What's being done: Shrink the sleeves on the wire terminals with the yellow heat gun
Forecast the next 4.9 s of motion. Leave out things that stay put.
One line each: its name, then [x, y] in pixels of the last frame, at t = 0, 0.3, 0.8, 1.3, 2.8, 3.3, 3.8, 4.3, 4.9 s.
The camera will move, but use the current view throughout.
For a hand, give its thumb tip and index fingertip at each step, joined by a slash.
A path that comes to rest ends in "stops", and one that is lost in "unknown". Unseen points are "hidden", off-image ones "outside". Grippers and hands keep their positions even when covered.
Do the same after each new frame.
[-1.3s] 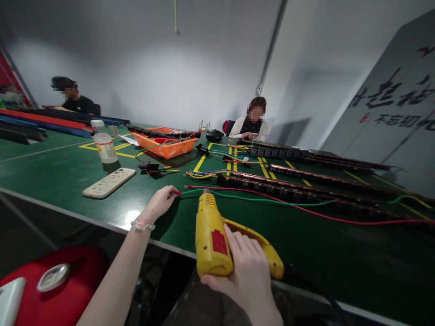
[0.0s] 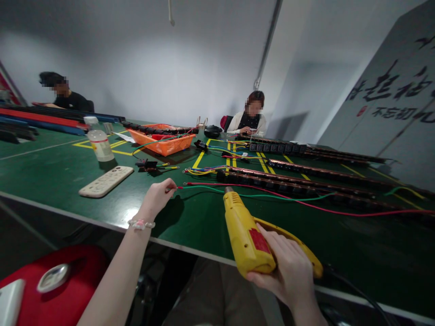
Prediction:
yellow heat gun: [256, 238] [257, 239] [215, 237] [205, 234] [215, 236] [198, 236] [216, 243] [254, 237] [239, 236]
right hand: [243, 271]/[257, 227] [243, 269]/[260, 227] [197, 283]/[221, 225] [234, 238]/[230, 227] [248, 236]/[244, 242] [229, 241]/[228, 236] [239, 259]/[245, 238] [274, 257]/[282, 242] [257, 259]/[267, 246]

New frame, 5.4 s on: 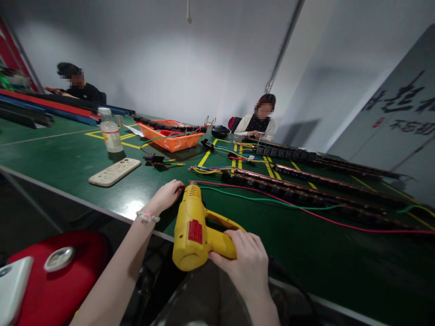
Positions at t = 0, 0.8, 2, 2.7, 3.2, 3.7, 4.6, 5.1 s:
yellow heat gun: [196, 231] [242, 236] [241, 226] [191, 217] [207, 220] [244, 228] [213, 220] [190, 222]
long green wire with red sleeve: [262, 200] [266, 200] [265, 214] stops
long red wire: [301, 209] [301, 209] [313, 212] [315, 210] [321, 214] [312, 211] [312, 211] [317, 212]
left hand: [181, 188]/[185, 189] [182, 191]/[190, 190] [195, 179]/[196, 179] [195, 176]/[191, 183] [192, 173]/[184, 182] [190, 170]/[183, 181] [195, 176]/[188, 186] [192, 174]/[184, 184]
right hand: [211, 250]/[226, 237] [258, 259]/[272, 247] [256, 249]/[270, 247] [205, 238]/[224, 235] [222, 242]/[239, 237] [260, 255]/[276, 247] [244, 235]/[244, 242] [223, 231]/[223, 236]

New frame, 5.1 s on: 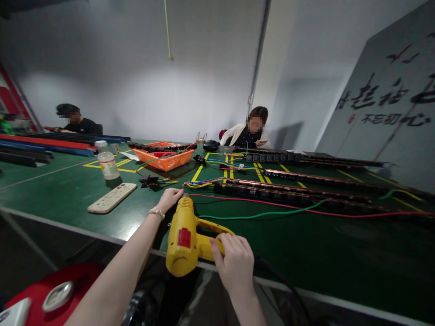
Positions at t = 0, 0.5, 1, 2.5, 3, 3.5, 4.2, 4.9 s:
yellow heat gun: [187, 237] [224, 234] [247, 236] [204, 227] [204, 227] [204, 227] [182, 239] [215, 236]
long red wire: [298, 208] [296, 209] [297, 209] [266, 204] [266, 204] [280, 207] [292, 209] [294, 209]
right hand: [214, 239]/[216, 245] [254, 241]/[253, 245] [282, 251]/[277, 242] unknown

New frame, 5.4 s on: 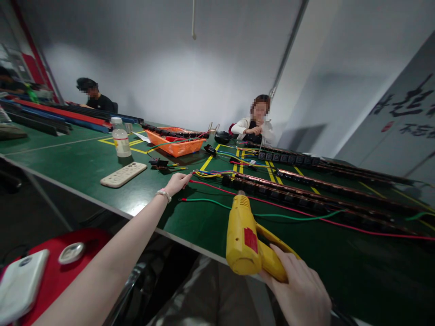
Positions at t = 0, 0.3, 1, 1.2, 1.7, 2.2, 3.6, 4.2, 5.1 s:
yellow heat gun: [248, 238] [234, 233] [188, 223] [193, 224] [227, 231] [250, 236] [200, 225] [246, 234] [235, 231]
long red wire: [306, 214] [303, 214] [303, 212] [302, 212] [303, 212] [304, 215] [303, 210] [296, 210] [299, 212]
right hand: [260, 264]/[273, 247] [242, 257]/[257, 242] [197, 243]/[212, 225] [203, 243]/[217, 225] [239, 248]/[249, 234] [261, 259]/[273, 243] [216, 244]/[224, 228] [259, 258]/[267, 242] [263, 247]/[259, 240]

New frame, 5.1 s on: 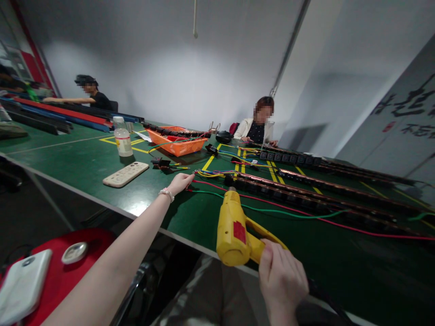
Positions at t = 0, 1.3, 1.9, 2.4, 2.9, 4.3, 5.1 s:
yellow heat gun: [238, 231] [214, 231] [239, 233] [235, 232] [212, 226] [188, 221] [199, 226]
long red wire: [307, 214] [317, 216] [296, 215] stops
bunch of thin yellow, green and blue wires: [210, 175] [210, 175] [215, 178] [214, 183] [209, 183] stops
left hand: [196, 175]/[188, 186] [193, 187]/[198, 189] [212, 181]/[215, 178] [209, 185]/[209, 185] [203, 177]/[197, 187] [192, 171]/[188, 179] [191, 172]/[187, 181]
right hand: [267, 248]/[263, 241] [245, 242]/[239, 235] [271, 249]/[266, 240] [267, 246]/[260, 239] [239, 236]/[236, 232] [197, 242]/[215, 233] [212, 246]/[228, 235]

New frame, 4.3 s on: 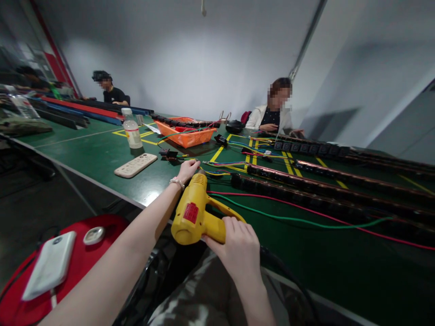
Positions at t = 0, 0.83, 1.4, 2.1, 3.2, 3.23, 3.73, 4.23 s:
yellow heat gun: [194, 213] [205, 218] [227, 218] [190, 214] [206, 217] [208, 217] [224, 217] [220, 218]
left hand: [200, 162]/[196, 170] [199, 163]/[195, 173] [197, 164]/[195, 174] [197, 165]/[195, 174] [197, 167]/[196, 176] [197, 167]/[196, 176] [206, 167]/[199, 175] [207, 172]/[200, 174]
right hand: [203, 234]/[222, 226] [218, 239]/[236, 229] [239, 239]/[258, 232] [202, 234]/[221, 225] [220, 238]/[238, 229] [222, 238]/[240, 229] [237, 238]/[256, 232] [233, 239]/[251, 233]

